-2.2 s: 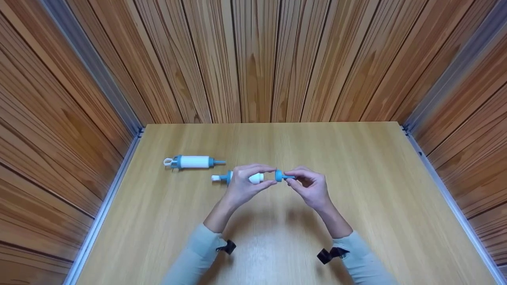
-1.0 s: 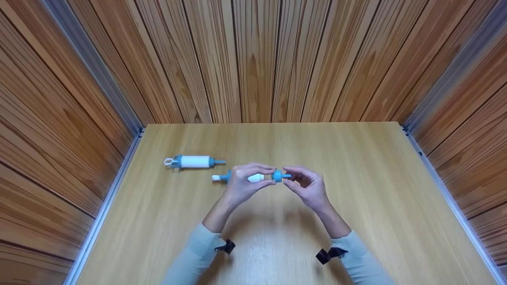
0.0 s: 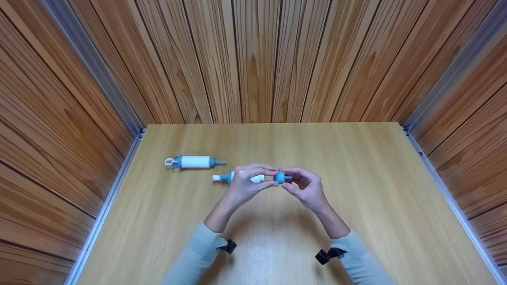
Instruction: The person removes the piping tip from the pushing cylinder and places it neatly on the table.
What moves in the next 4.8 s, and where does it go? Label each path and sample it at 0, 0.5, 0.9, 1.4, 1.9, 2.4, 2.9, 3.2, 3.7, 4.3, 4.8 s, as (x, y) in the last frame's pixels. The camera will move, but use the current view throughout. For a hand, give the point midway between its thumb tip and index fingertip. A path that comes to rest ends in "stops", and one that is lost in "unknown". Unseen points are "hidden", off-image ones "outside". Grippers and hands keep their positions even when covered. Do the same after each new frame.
blue screw ring: (281, 177) (284, 176) (284, 176) (291, 174) (297, 171) (307, 166) (315, 161) (317, 160) (319, 161) (321, 167) (324, 169)
narrow blue piping tip: (286, 177) (278, 177) (278, 177) (278, 175) (277, 172) (281, 165) (284, 158) (285, 155) (288, 159) (295, 166) (298, 171)
left hand: (282, 179) (279, 178) (279, 177) (276, 176) (275, 174) (279, 167) (281, 159) (283, 156) (287, 159) (294, 167) (297, 172)
right hand: (286, 179) (288, 177) (289, 178) (296, 176) (302, 173) (312, 168) (321, 163) (322, 162) (325, 163) (327, 168) (330, 171)

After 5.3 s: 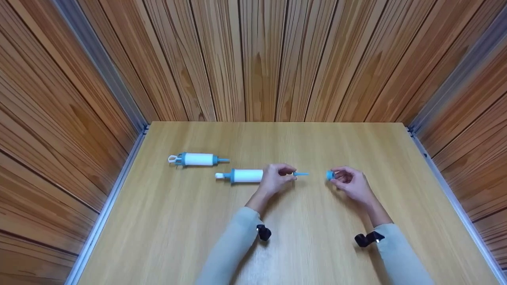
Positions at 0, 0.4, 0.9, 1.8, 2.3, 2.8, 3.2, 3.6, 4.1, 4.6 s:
left hand: (300, 174) (301, 178) (301, 180) (302, 180) (302, 179) (301, 176) (299, 171) (294, 163) (281, 158) (265, 155)
right hand: (335, 177) (336, 180) (335, 182) (335, 181) (336, 180) (338, 176) (337, 173) (333, 171) (323, 169) (309, 169)

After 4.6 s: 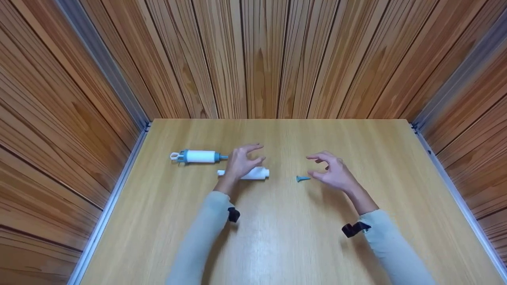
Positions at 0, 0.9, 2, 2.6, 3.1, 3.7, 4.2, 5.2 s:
left hand: (267, 152) (240, 151) (214, 157) (209, 158) (207, 159) (207, 159) (206, 160) (211, 159)

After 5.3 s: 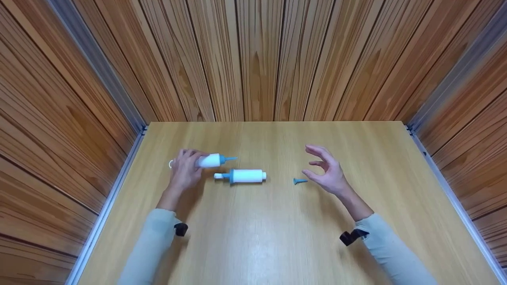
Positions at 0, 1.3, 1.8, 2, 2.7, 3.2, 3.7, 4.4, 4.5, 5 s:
white and blue icing syringe with nozzle: (205, 162) (232, 165) (245, 165) (250, 166) (264, 174) (267, 176) (267, 177) (270, 179) stops
left hand: (209, 162) (237, 166) (250, 167) (256, 168) (270, 176) (272, 178) (272, 180) stops
right hand: (309, 160) (296, 167) (291, 170) (292, 170) (292, 174) (292, 177) (292, 180) (295, 180) stops

